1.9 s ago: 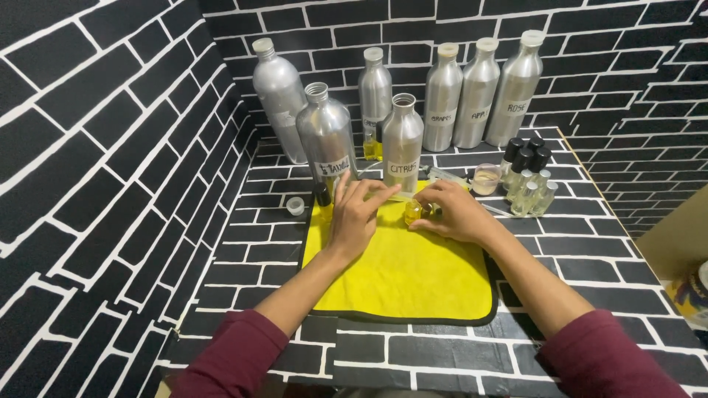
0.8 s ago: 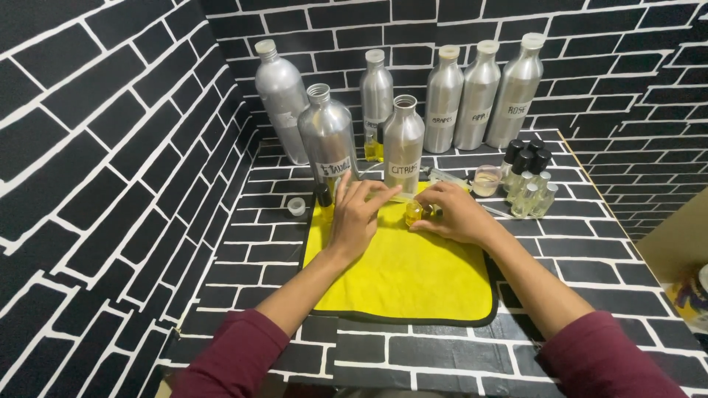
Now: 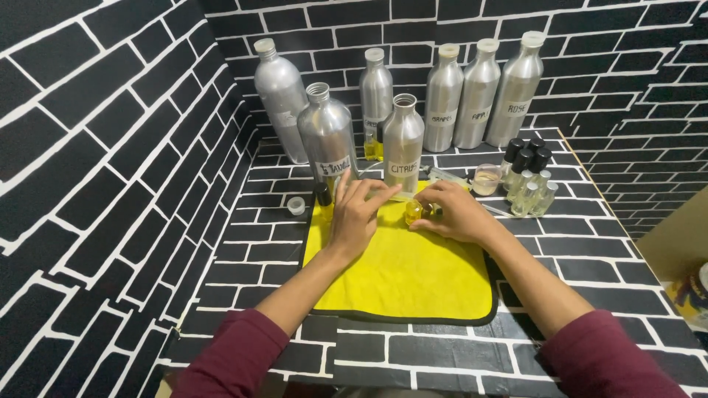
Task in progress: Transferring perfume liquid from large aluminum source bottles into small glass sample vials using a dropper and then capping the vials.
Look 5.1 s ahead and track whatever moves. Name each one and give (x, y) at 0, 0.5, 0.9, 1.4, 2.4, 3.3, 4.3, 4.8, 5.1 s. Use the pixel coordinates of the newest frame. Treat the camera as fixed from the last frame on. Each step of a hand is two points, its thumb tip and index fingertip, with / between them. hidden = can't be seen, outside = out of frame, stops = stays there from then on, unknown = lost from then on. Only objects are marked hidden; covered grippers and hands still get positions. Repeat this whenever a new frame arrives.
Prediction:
clear plastic measuring cylinder: (395, 196) (398, 195) (400, 195) (402, 195) (395, 192) (400, 191) (401, 191) (402, 196) (377, 179)
left hand: (380, 204)/(401, 186) (381, 211)/(402, 185) (389, 211)/(404, 185) (393, 199)/(403, 183) (382, 193)/(402, 171) (390, 196)/(404, 175) (386, 193)/(404, 174) (385, 197)/(406, 184) (380, 193)/(385, 163)

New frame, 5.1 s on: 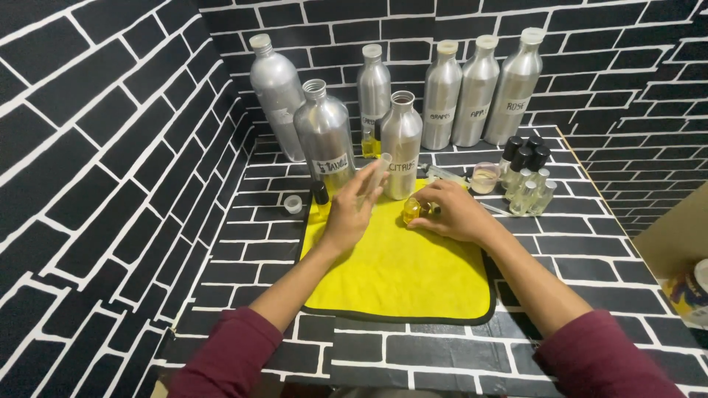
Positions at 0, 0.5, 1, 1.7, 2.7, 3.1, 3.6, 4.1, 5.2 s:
clear plastic measuring cylinder: (375, 177) (378, 181) (355, 165) (345, 170) (364, 181) stops
left hand: (379, 192)/(383, 161) (376, 197)/(389, 173) (387, 201)/(393, 201) (385, 202)/(393, 195) (377, 190)/(368, 164) (374, 190)/(365, 164) (375, 190)/(366, 163) (381, 193)/(368, 167) (384, 196)/(362, 159)
right hand: (408, 224)/(417, 212) (409, 226)/(412, 205) (409, 226)/(413, 205) (408, 227)/(411, 203) (451, 192)/(444, 176) (455, 183)/(450, 169) (450, 171)/(444, 161) (445, 188)/(441, 171) (438, 190)/(436, 174)

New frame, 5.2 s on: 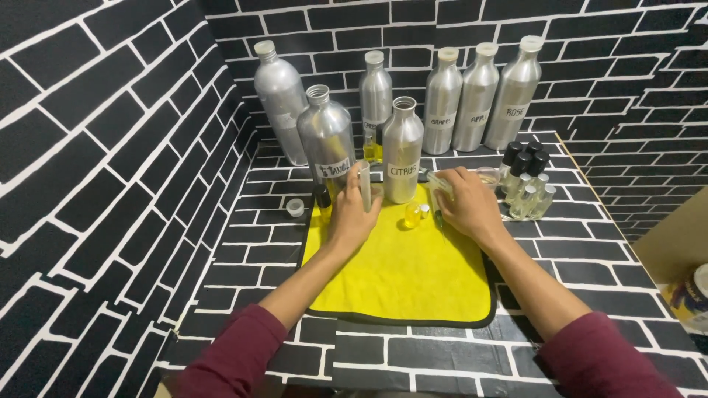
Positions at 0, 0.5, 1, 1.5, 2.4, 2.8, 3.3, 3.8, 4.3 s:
translucent white screw cap: (376, 189) (381, 164) (387, 106) (408, 93) stops
left hand: (386, 200)/(364, 163) (387, 174)/(367, 141) (399, 114)/(385, 87) (419, 97)/(415, 83) (424, 96)/(406, 82) (429, 97)/(405, 97) (424, 98)/(414, 80) (406, 81)/(404, 88) (433, 90)/(404, 95)

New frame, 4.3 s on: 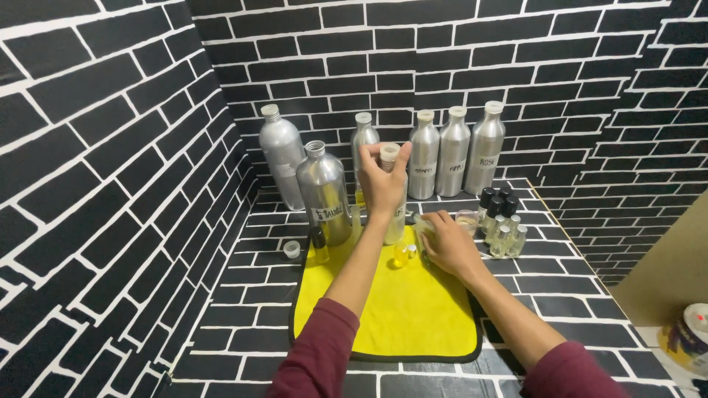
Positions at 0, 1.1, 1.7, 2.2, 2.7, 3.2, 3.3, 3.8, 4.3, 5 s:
left hand: (411, 146)/(388, 149) (408, 149)/(389, 141) (389, 147)/(393, 141) (404, 141)/(380, 133) (401, 144)/(392, 144) (404, 148)/(390, 144) (407, 149)/(388, 146) (405, 146)/(387, 143) (383, 145)/(392, 145) (394, 145)/(392, 146)

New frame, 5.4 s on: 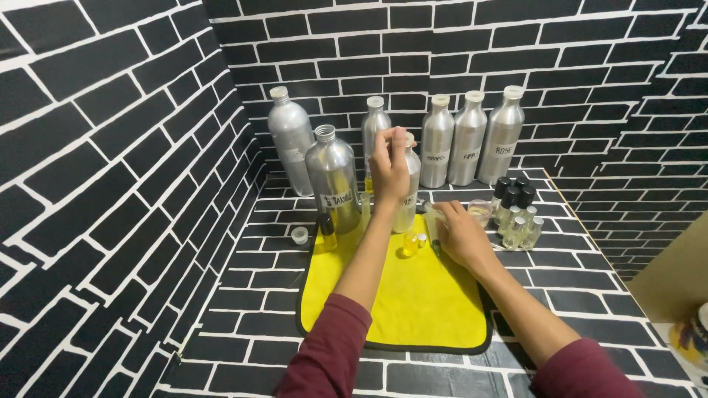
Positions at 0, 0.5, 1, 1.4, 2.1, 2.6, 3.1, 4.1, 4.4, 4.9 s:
clear plastic measuring cylinder: (366, 214) (366, 214) (366, 214) (368, 239) (340, 252) hidden hidden hidden hidden hidden
clear syringe plunger: (436, 212) (435, 212) (435, 212) (434, 207) (436, 209) (435, 211) (434, 211) (434, 211) (438, 210) (437, 193)
left hand: (401, 129)/(404, 131) (412, 130)/(402, 133) (409, 131)/(405, 131) (406, 152)/(395, 138) (366, 155)/(372, 153) (372, 227)/(367, 211) (375, 241)/(372, 221) (385, 230)/(388, 229) (388, 210)/(392, 208) (386, 216)/(365, 175)
right hand: (442, 224)/(433, 208) (442, 225)/(433, 207) (442, 225)/(433, 209) (441, 217)/(432, 203) (439, 219)/(432, 204) (439, 219)/(431, 207) (438, 221)/(431, 208) (439, 221)/(432, 207) (442, 218)/(434, 204) (445, 199)/(443, 185)

